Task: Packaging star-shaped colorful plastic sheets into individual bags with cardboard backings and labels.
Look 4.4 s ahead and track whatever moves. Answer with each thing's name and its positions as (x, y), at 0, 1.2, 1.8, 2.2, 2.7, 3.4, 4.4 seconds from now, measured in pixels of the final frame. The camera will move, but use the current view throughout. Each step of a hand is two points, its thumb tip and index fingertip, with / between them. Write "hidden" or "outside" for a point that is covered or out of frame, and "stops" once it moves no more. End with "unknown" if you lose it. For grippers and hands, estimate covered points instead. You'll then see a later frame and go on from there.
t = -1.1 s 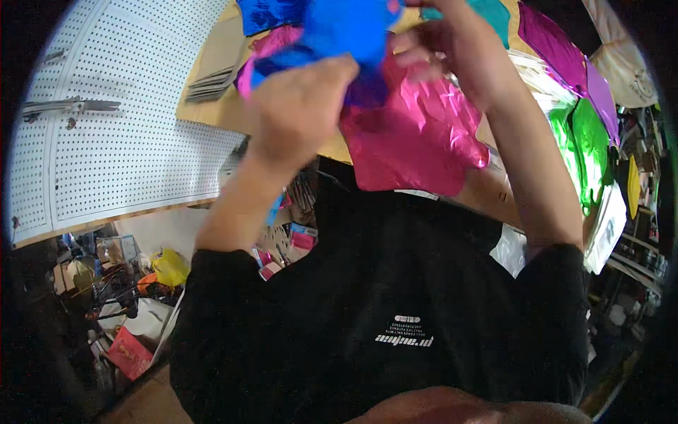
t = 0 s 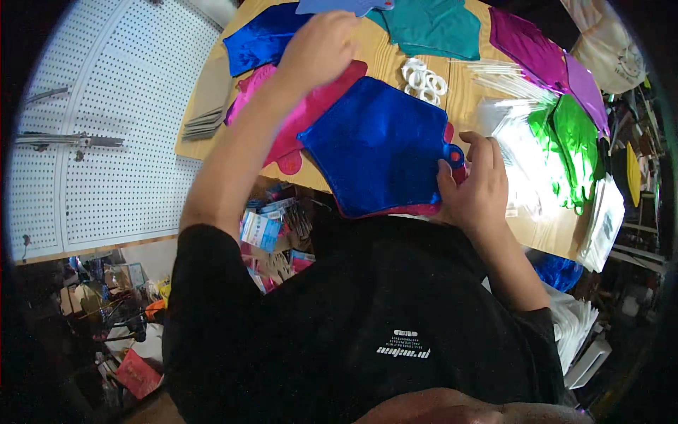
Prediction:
pale blue star-shaped plastic sheet: (337, 5) (333, 3) (305, 22) (280, 42) (378, 138) (390, 153) (378, 152)
teal star-shaped plastic sheet: (434, 26) (434, 26) (434, 26) (434, 26) (434, 26) (434, 26) (447, 33)
left hand: (357, 38)/(355, 21) outside outside (309, 70)/(311, 56) (395, 196)/(389, 174) (391, 109)/(391, 88) (439, 32)/(440, 21)
right hand: (450, 161)/(467, 132) (361, 27)/(375, 11) (364, 26)/outside outside/(379, 17) (440, 152)/(444, 117) (449, 154)/(461, 137) (477, 81)/(492, 68)

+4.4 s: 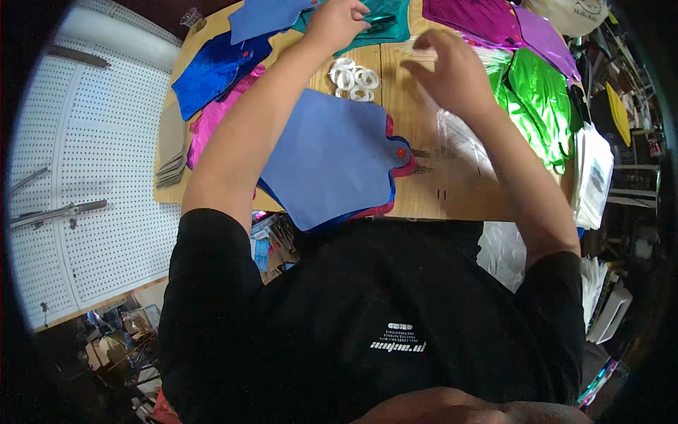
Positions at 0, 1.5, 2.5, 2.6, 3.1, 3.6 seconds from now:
teal star-shaped plastic sheet: (371, 21) hidden (329, 153) (327, 157) (327, 158) (336, 159)
left hand: (365, 22)/(364, 11) outside (277, 176)/(291, 165) (270, 177)/(283, 167) (258, 177)/(274, 159) (418, 32)/(432, 18)
right hand: (408, 63)/(421, 45) (376, 34)/(383, 22) (378, 137)/(386, 107) (385, 142)/(391, 122) (390, 161)/(398, 150) (437, 149)/(448, 140)

